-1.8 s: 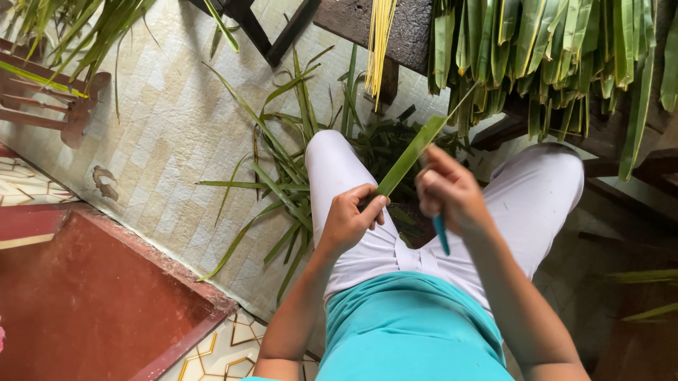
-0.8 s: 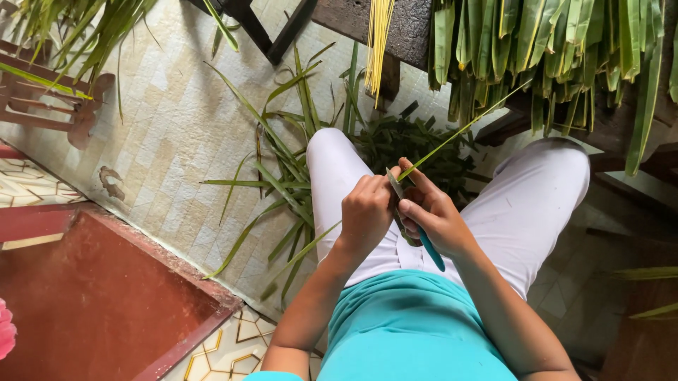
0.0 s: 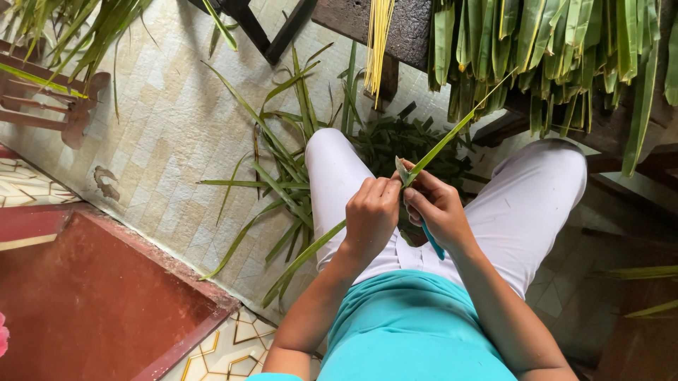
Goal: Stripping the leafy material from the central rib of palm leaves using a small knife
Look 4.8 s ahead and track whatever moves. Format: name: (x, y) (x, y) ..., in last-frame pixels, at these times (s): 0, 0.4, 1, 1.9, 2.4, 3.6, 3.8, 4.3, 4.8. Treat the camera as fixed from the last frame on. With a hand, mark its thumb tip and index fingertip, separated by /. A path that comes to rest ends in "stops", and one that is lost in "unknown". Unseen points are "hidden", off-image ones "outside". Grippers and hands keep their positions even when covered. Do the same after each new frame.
small knife with teal handle: (423, 220) (445, 199) (424, 215) (459, 189) (436, 207) (456, 201) (446, 202) (424, 227) (423, 226)
green palm leaf with yellow rib: (407, 181) (398, 192) (398, 175) (382, 196) (393, 192) (391, 208) (387, 202) (406, 180) (403, 183)
left hand: (396, 185)/(399, 177) (390, 196)/(398, 179) (396, 188)/(394, 163) (377, 205)/(381, 183) (386, 203)/(395, 192) (384, 216)/(392, 225) (381, 209)/(391, 214) (388, 199)/(392, 193) (388, 201)/(393, 196)
right hand: (407, 190)/(402, 161) (438, 161)/(435, 135) (409, 190)/(408, 156) (449, 145)/(451, 113) (425, 176)/(418, 150) (450, 158)/(443, 136) (437, 163)/(431, 138) (407, 202)/(399, 179) (406, 205)/(398, 180)

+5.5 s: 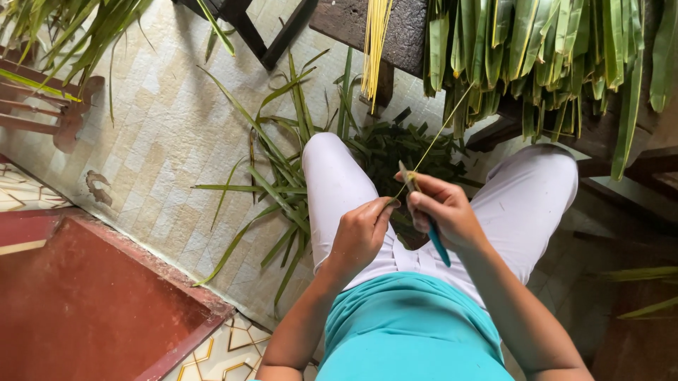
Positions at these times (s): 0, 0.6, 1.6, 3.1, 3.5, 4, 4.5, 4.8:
small knife with teal handle: (428, 220) (470, 194) (433, 222) (449, 202) (418, 235) (437, 220) (414, 242) (415, 234)
green palm leaf with yellow rib: (396, 196) (386, 202) (392, 193) (402, 180) (402, 170) (402, 173) (408, 174) (414, 176)
left hand: (389, 206)/(395, 200) (381, 211)/(391, 212) (381, 203)/(390, 195) (376, 219)/(387, 214) (384, 207)/(390, 215) (380, 207)/(393, 203) (396, 200)/(390, 185) (396, 197)/(392, 182)
right hand: (414, 196)/(407, 171) (459, 151)/(455, 119) (418, 190)/(412, 160) (442, 159)/(437, 132) (398, 214)/(391, 188) (422, 185)/(419, 154) (393, 212)/(390, 171) (402, 202)/(397, 173)

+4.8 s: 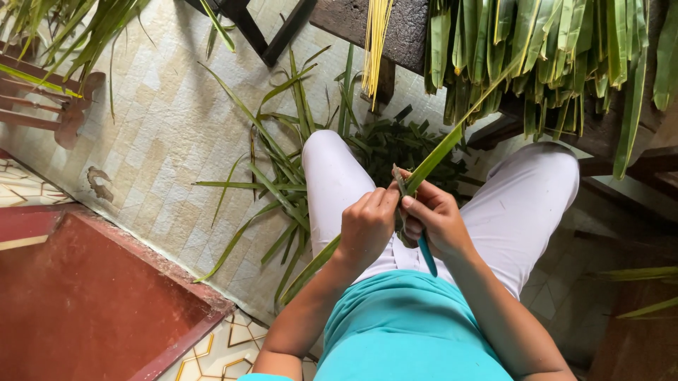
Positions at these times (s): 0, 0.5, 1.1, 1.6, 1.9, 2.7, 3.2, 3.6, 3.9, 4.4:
small knife with teal handle: (420, 233) (425, 225) (461, 186) (423, 224) (444, 201) (449, 202) (429, 223) (470, 192) (439, 225) (465, 202)
left hand: (400, 196)/(397, 181) (398, 195)/(400, 189) (384, 203)/(387, 183) (385, 186)/(393, 169) (378, 201)/(386, 182) (381, 200)/(387, 182) (388, 199)/(392, 181) (379, 213)/(384, 194) (390, 208)/(399, 193) (381, 216)/(389, 200)
right hand: (406, 201)/(402, 171) (408, 199)/(405, 174) (458, 149)/(455, 124) (407, 194)/(400, 168) (437, 161)/(431, 135) (442, 162)/(433, 135) (412, 194)/(402, 170) (463, 150)/(454, 125) (422, 194)/(414, 169) (457, 158)/(450, 132)

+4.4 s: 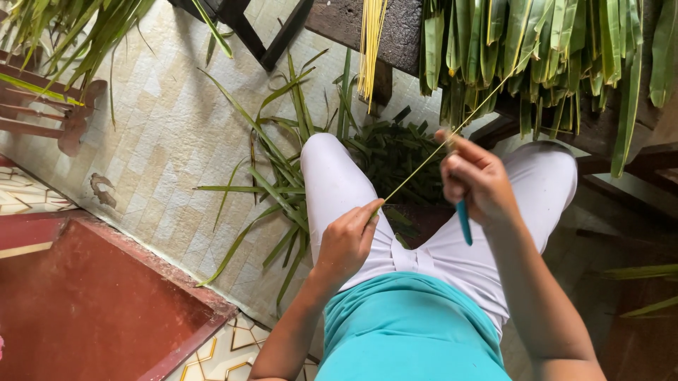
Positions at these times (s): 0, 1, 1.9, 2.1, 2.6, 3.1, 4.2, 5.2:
small knife with teal handle: (460, 201) (432, 224) (456, 204) (430, 229) (414, 243) (421, 228) (446, 197) (448, 194)
green palm leaf with yellow rib: (409, 178) (418, 168) (421, 167) (418, 161) (439, 148) (435, 150) (441, 136) (438, 136)
left hand: (376, 217)/(384, 200) (379, 212)/(382, 187) (388, 218)/(398, 209) (384, 204)/(397, 197) (394, 198)/(390, 185) (391, 196)/(393, 195) (395, 211)/(404, 187) (390, 207)/(395, 180)
right hand: (451, 158)/(444, 132) (417, 192)/(414, 163) (450, 162)/(445, 132) (410, 198)/(405, 164) (396, 208)/(394, 169) (402, 201)/(399, 176) (434, 160)/(435, 136) (440, 155)/(437, 131)

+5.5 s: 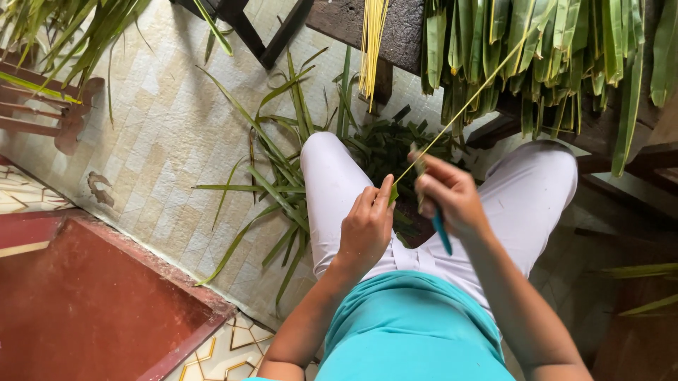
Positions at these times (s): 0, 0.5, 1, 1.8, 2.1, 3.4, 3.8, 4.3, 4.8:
small knife with teal handle: (434, 214) (453, 196) (418, 233) (425, 219) (461, 186) (460, 190) (442, 214) (427, 233) (428, 228)
green palm leaf with yellow rib: (439, 137) (439, 145) (430, 139) (436, 134) (439, 143) (442, 138) (446, 129) (466, 117) (491, 115)
left hand: (390, 202)/(391, 176) (385, 213)/(389, 188) (385, 204)/(395, 188) (374, 200)/(389, 173) (373, 209)/(387, 184) (377, 216)/(391, 201) (395, 209)/(402, 187) (395, 195)/(404, 181) (411, 187)/(409, 173)
right hand: (421, 179)/(417, 152) (449, 156)/(442, 131) (404, 203)/(400, 174) (411, 187)/(407, 159) (457, 144)/(454, 116) (457, 148)/(453, 117) (434, 174)/(427, 147) (407, 208)/(403, 168) (417, 193)/(412, 164)

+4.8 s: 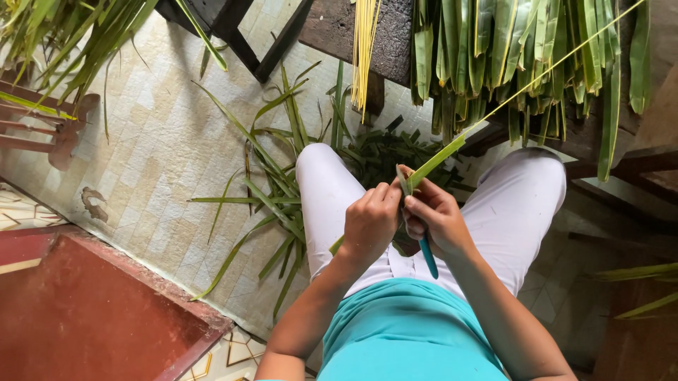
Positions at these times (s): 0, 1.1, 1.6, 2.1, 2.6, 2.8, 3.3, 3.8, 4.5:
small knife with teal handle: (421, 234) (469, 173) (421, 222) (452, 189) (425, 227) (447, 209) (419, 231) (464, 189) (447, 202)
green palm leaf with yellow rib: (477, 124) (470, 107) (465, 113) (454, 112) stops
left hand: (403, 195)/(400, 180) (380, 202)/(383, 188) (385, 189)/(393, 164) (381, 209)/(387, 185) (388, 199)/(396, 189) (389, 208)/(400, 204) (383, 203)/(390, 186) (376, 216)/(385, 195) (374, 217)/(381, 190)
right hand: (409, 200)/(403, 172) (466, 134)/(468, 110) (406, 191)/(402, 161) (443, 148)/(440, 124) (408, 199)/(403, 173) (434, 170)/(430, 146) (403, 204)/(398, 176) (459, 144)/(454, 116) (439, 163)/(434, 136)

